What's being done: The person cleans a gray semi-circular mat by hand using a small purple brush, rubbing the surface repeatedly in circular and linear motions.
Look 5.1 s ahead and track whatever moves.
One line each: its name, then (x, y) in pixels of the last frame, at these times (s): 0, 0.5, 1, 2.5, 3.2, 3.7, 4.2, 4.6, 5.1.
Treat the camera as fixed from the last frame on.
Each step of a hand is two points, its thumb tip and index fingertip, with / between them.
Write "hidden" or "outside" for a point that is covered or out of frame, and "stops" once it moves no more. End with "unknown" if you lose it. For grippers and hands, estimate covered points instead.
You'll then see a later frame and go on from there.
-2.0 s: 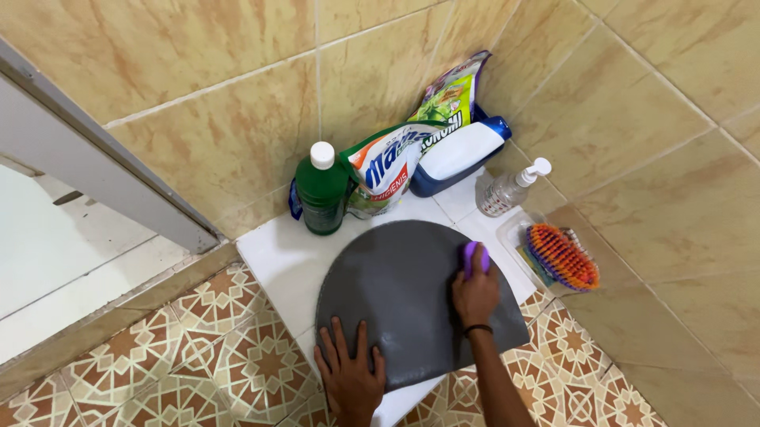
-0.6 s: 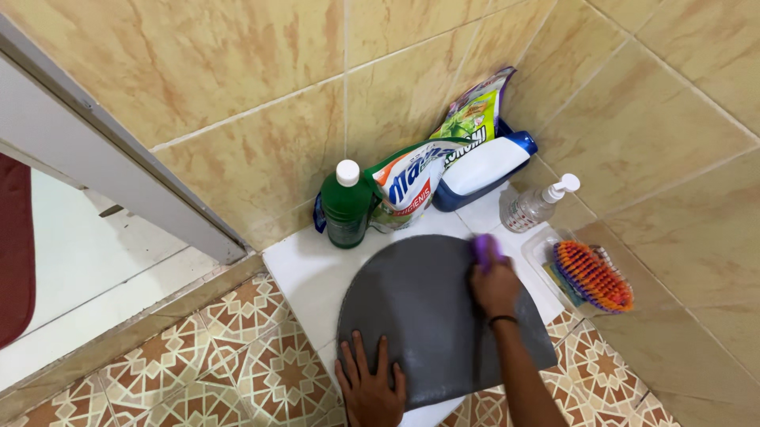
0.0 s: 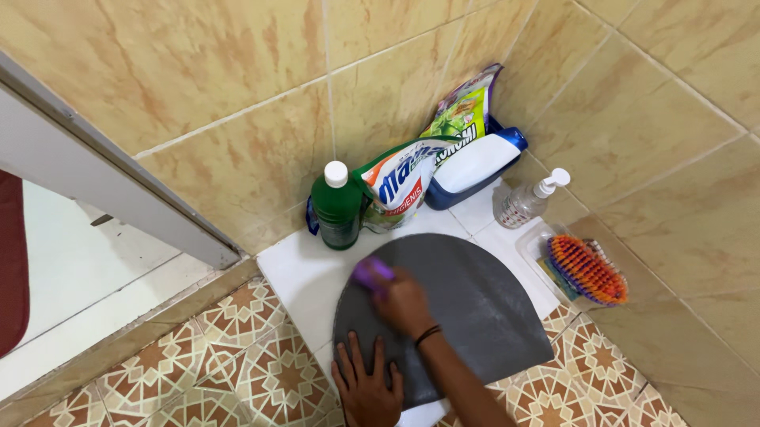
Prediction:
small purple scrub brush: (373, 276) (411, 262) (453, 246) (336, 334) (353, 360) (476, 351) (362, 424) (483, 379) (376, 424)
left hand: (392, 366)/(378, 340) (393, 365)/(379, 338) (392, 365)/(378, 338) (356, 410)/(340, 376) (347, 406)/(344, 375) (341, 412)/(342, 386) (340, 407)/(342, 383) (354, 425)/(347, 392) (351, 421)/(344, 389)
right hand: (382, 296)/(378, 272) (410, 282)/(412, 251) (448, 260)/(456, 232) (349, 354)/(331, 324) (362, 378)/(359, 345) (464, 367)/(473, 334) outside/(364, 409) (472, 392)/(483, 360) outside/(373, 408)

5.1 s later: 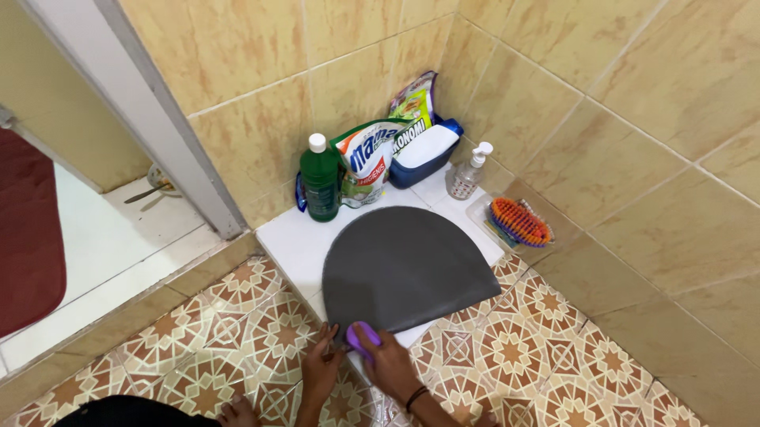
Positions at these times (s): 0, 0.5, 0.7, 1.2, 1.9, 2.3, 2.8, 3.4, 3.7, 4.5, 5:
small purple scrub brush: (362, 340) (466, 303) (412, 312) (494, 284) (466, 267) (396, 282) (484, 257) (409, 269) (473, 264) (420, 258) (479, 238)
left hand: (343, 347)/(336, 325) (352, 352)/(345, 328) (376, 353)/(369, 325) (395, 372)/(373, 318) (389, 376)/(376, 315) (382, 375)/(373, 314) (383, 375)/(377, 316) (393, 361)/(374, 309) (380, 305)/(361, 286) (379, 291)/(364, 266) (383, 295)/(368, 270)
right hand: (369, 354)/(359, 325) (460, 313)/(468, 287) (416, 328)/(415, 297) (485, 294)/(500, 271) (460, 282)/(465, 257) (399, 298)/(401, 277) (475, 268)/(484, 242) (410, 286)/(408, 254) (465, 274)/(474, 249) (421, 271)/(428, 241) (470, 249)/(484, 226)

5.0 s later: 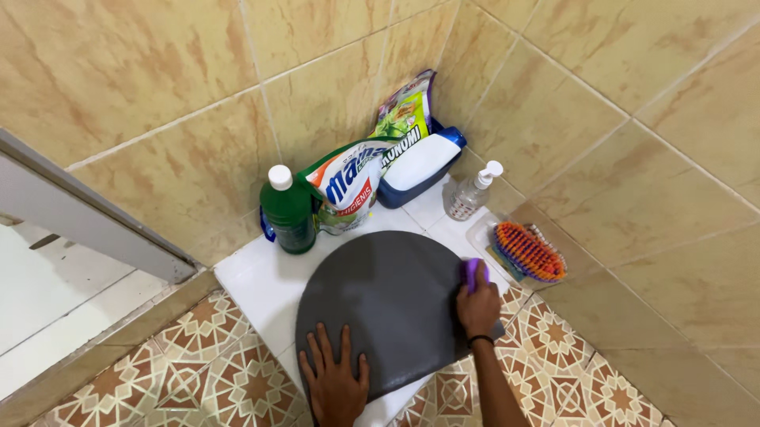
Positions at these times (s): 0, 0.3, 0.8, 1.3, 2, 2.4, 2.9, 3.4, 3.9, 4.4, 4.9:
small purple scrub brush: (475, 275) (390, 296) (458, 272) (370, 299) (381, 284) (426, 261) (380, 281) (409, 250) (362, 288) (374, 253) (349, 286)
right hand: (464, 287)/(480, 260) (393, 314)/(393, 283) (448, 285)/(462, 255) (377, 315)/(369, 282) (384, 301)/(383, 268) (422, 278)/(427, 256) (382, 299)/(378, 267) (403, 267)/(404, 233) (370, 303)/(364, 273) (375, 269)/(383, 246) (355, 299)/(354, 273)

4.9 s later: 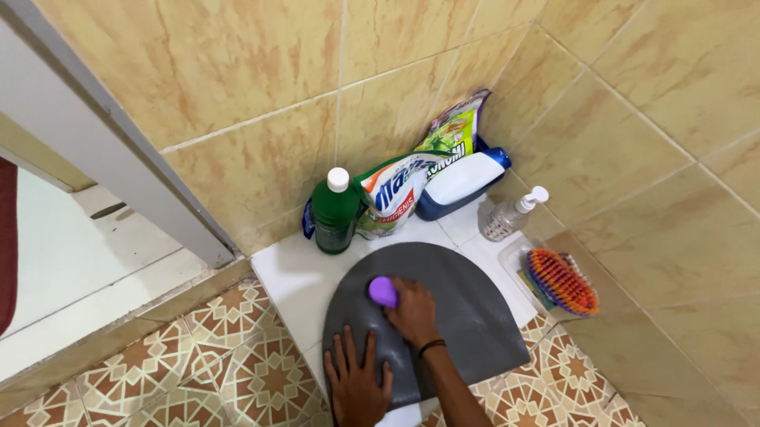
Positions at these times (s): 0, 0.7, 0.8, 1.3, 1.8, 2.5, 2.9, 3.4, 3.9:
small purple scrub brush: (384, 292) (414, 249) (403, 253) (373, 326) (398, 257) (372, 311) (371, 348) (426, 275) (349, 302)
left hand: (385, 363)/(370, 333) (384, 362)/(370, 330) (385, 362)/(371, 330) (385, 364)/(370, 335) (385, 360)/(370, 328) (378, 375)/(360, 342) (374, 379)/(359, 353) (373, 380)/(358, 345) (373, 379)/(356, 344)
right hand: (388, 305)/(390, 279) (408, 264)/(423, 246) (399, 268)/(412, 248) (377, 338)/(372, 313) (394, 272)/(405, 251) (379, 327)/(375, 298) (380, 363)/(372, 333) (419, 290)/(433, 268) (356, 316)/(354, 288)

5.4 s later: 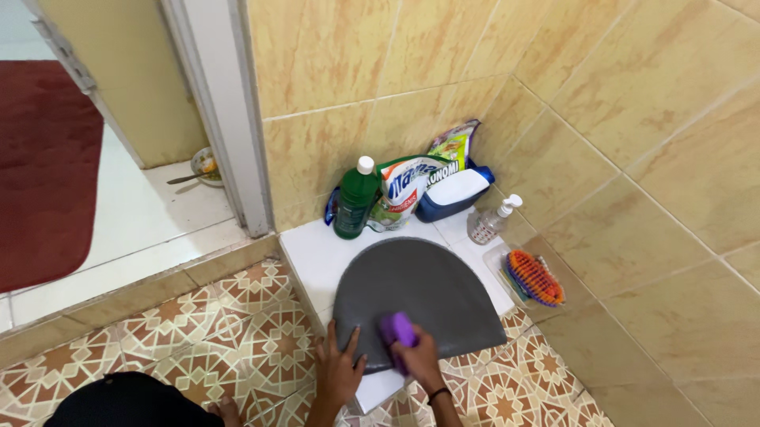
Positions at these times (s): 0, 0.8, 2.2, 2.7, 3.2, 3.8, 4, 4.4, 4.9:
small purple scrub brush: (399, 336) (424, 341) (451, 355) (398, 358) (379, 365) (440, 355) (392, 362) (456, 355) (387, 359)
left hand: (366, 359)/(357, 328) (375, 356)/(357, 320) (349, 368)/(338, 340) (350, 366)/(330, 348) (348, 362)/(337, 359) (349, 368)/(332, 353) (352, 370)/(345, 333) (357, 370)/(365, 344) (357, 379)/(365, 343)
right hand: (397, 348)/(402, 330) (417, 351)/(441, 331) (437, 362)/(451, 335) (394, 373)/(404, 339) (374, 379)/(385, 341) (432, 363)/(450, 335) (389, 374)/(401, 335) (445, 360)/(464, 333) (387, 373)/(396, 339)

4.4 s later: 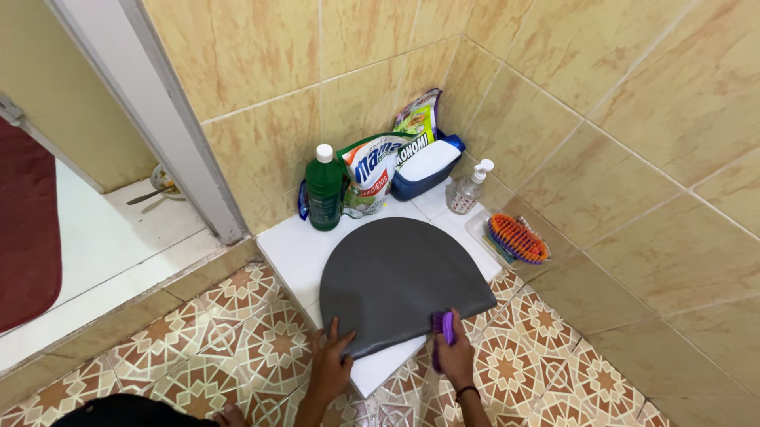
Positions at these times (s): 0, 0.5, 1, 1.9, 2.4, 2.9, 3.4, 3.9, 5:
small purple scrub brush: (445, 329) (378, 344) (388, 339) (398, 333) (378, 342) (436, 325) (416, 334) (364, 360) (401, 340)
right hand: (435, 335)/(450, 306) (379, 357)/(384, 323) (386, 353)/(391, 317) (399, 349)/(400, 314) (380, 357)/(381, 321) (426, 336)/(437, 305) (409, 346)/(418, 314) (370, 369)/(374, 330) (397, 352)/(405, 321)

